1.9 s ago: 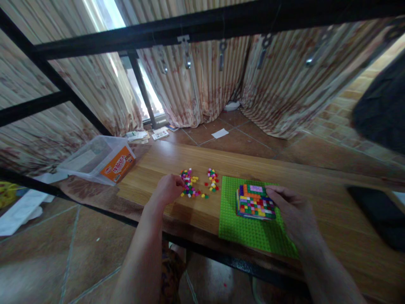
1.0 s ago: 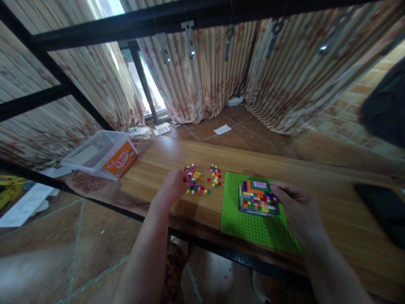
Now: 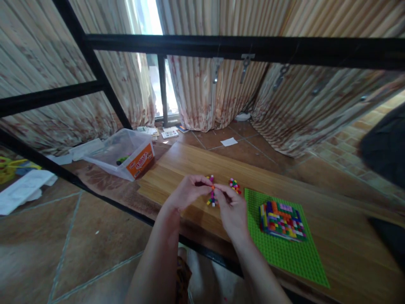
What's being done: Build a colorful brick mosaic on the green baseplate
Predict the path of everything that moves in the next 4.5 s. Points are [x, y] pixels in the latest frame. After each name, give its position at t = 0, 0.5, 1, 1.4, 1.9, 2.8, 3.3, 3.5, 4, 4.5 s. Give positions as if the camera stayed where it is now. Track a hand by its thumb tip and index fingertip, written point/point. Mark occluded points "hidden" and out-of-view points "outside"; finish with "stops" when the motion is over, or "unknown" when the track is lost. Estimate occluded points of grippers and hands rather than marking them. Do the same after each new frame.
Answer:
small orange brick: [213, 187] [198, 172] hidden hidden hidden hidden hidden hidden hidden hidden
left hand: [213, 190]/[214, 189] [195, 178]/[198, 169] [201, 175]/[204, 175] [203, 180]/[207, 180] [203, 173]/[205, 177] [232, 186]/[225, 194] [224, 189]/[225, 191] [222, 190]/[225, 189] [239, 187]/[240, 190] [267, 199]/[267, 203]
right hand: [217, 189]/[212, 187] [230, 167]/[226, 168] [213, 180]/[211, 182] [217, 183]/[213, 185] [208, 182]/[211, 185] [226, 194]/[222, 197] [229, 196]/[229, 200] [233, 214]/[231, 213] [319, 221]/[314, 221] [297, 217]/[295, 216]

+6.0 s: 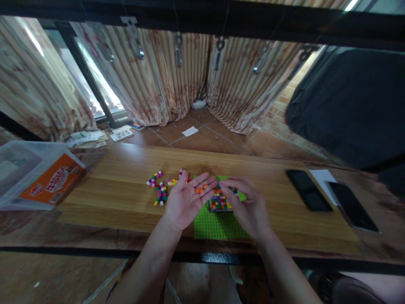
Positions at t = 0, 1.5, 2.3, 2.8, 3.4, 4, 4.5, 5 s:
small orange brick: [198, 191] [192, 190] [194, 191] [193, 190] [201, 189] [186, 192] [195, 195] [195, 196]
small orange brick: [201, 190] [195, 191] [197, 192] [197, 191] [204, 188] [244, 179] [233, 184] [233, 184]
left hand: [186, 171]/[209, 176] [194, 177]/[203, 179] [199, 179]/[205, 179] [197, 176]/[204, 178] [183, 169]/[209, 168] [188, 176]/[194, 177] [201, 183]/[204, 183] [202, 183]/[205, 183]
right hand: [224, 188]/[220, 185] [233, 183]/[233, 183] [231, 183]/[233, 182] [233, 185]/[232, 183] [209, 189]/[204, 185] [244, 181]/[243, 181] [235, 189]/[233, 190] [235, 187]/[234, 187]

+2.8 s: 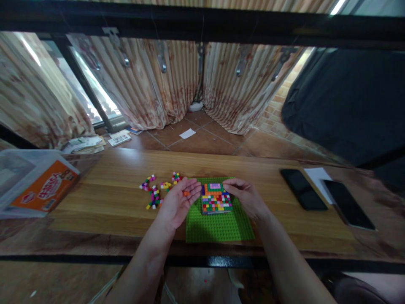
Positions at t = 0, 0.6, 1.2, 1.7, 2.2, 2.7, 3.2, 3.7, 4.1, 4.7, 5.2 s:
small orange brick: [185, 193] [191, 192] [178, 195] [186, 198] [187, 199] [189, 199] [191, 199] [191, 189] [200, 192] [234, 184] [226, 191]
small orange brick: [188, 194] [194, 191] [235, 180] [225, 186] [225, 186] [225, 185] hidden hidden hidden hidden hidden
left hand: [188, 179]/[195, 181] [173, 172]/[199, 170] [180, 179]/[185, 180] [193, 186]/[196, 185] [194, 186]/[197, 185] [195, 186]/[198, 186] [198, 187]/[200, 187] [176, 172]/[197, 173] [179, 174]/[205, 172] [189, 178]/[197, 180] [201, 184]/[201, 184]
right hand: [223, 186]/[224, 185] [198, 192]/[194, 187] [235, 182]/[235, 182] [226, 190]/[225, 192] [227, 189]/[226, 189] [224, 184]/[226, 184] [223, 184]/[224, 186] [230, 181]/[229, 182] [203, 194]/[199, 193] [235, 185]/[238, 186] [228, 193]/[227, 193]

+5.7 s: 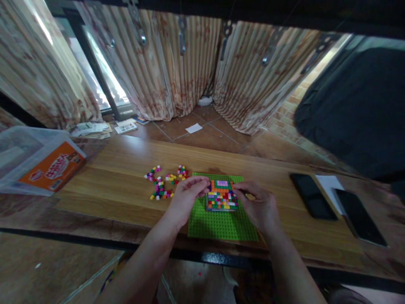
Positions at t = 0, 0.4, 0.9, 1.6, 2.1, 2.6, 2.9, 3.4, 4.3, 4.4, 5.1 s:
small orange brick: hidden hidden hidden hidden hidden hidden hidden [195, 177] [248, 183] [245, 187] [243, 184]
left hand: [209, 182]/[209, 181] [209, 182]/[208, 182] [194, 176]/[194, 175] [179, 179]/[188, 176] [181, 179]/[187, 178] [184, 178]/[186, 177] [183, 178]/[185, 177] [197, 178]/[196, 179] [225, 221]/[222, 223] [227, 244]/[224, 248] [229, 265]/[229, 263]
right hand: [236, 190]/[232, 190] [237, 187]/[236, 186] [230, 185]/[233, 184] [228, 185]/[231, 185] [229, 185]/[231, 184] [230, 185]/[230, 185] [231, 185]/[230, 185] [239, 181]/[236, 178] [247, 186]/[247, 184] [248, 185]/[247, 185] [243, 186]/[242, 182]

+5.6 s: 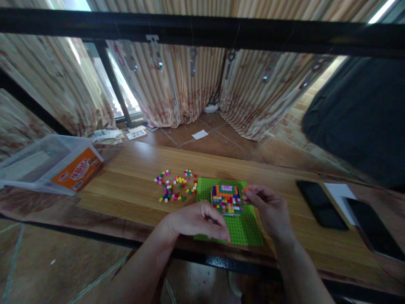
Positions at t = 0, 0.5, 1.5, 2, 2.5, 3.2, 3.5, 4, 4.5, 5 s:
small orange brick: [247, 188] [239, 192] [237, 195] hidden hidden hidden hidden hidden hidden hidden
small orange brick: hidden hidden hidden hidden hidden [218, 198] [219, 198] [251, 190] [238, 194] [238, 197]
left hand: [234, 239]/[229, 245] [215, 189]/[208, 199] [216, 192]/[213, 199] [216, 192]/[213, 199] [216, 192]/[213, 199] [220, 195]/[224, 187] [220, 197]/[226, 187] [208, 188]/[209, 186] [214, 190]/[216, 188] [215, 191]/[217, 190]
right hand: [246, 192]/[248, 189] [240, 196]/[239, 195] [237, 198]/[234, 194] [234, 192]/[235, 185] [232, 192]/[234, 186] [220, 203]/[217, 194] [219, 202]/[214, 198] [251, 191]/[249, 188] [238, 197]/[237, 196] [237, 196]/[242, 194]

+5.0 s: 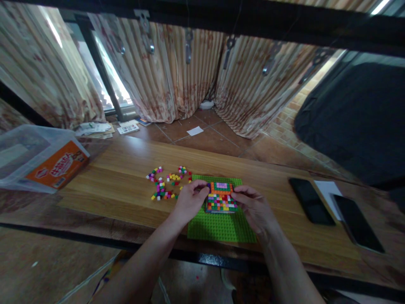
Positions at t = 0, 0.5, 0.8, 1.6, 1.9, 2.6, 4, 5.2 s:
small yellow brick: hidden hidden hidden hidden hidden hidden [219, 187] [236, 186]
small yellow brick: hidden hidden hidden hidden hidden hidden [218, 192] [203, 182]
left hand: [209, 188]/[211, 188] [210, 188]/[212, 187] [208, 183]/[210, 181] [210, 185]/[209, 177] [161, 176]/[168, 173] [175, 180]/[180, 180] [221, 188]/[221, 187] [206, 184]/[203, 184]
right hand: [231, 194]/[236, 191] [234, 193]/[237, 193] [245, 181]/[242, 186] [233, 185]/[228, 187] [238, 186]/[233, 189] [235, 187]/[230, 189] [237, 187]/[232, 184] [237, 186]/[233, 176]

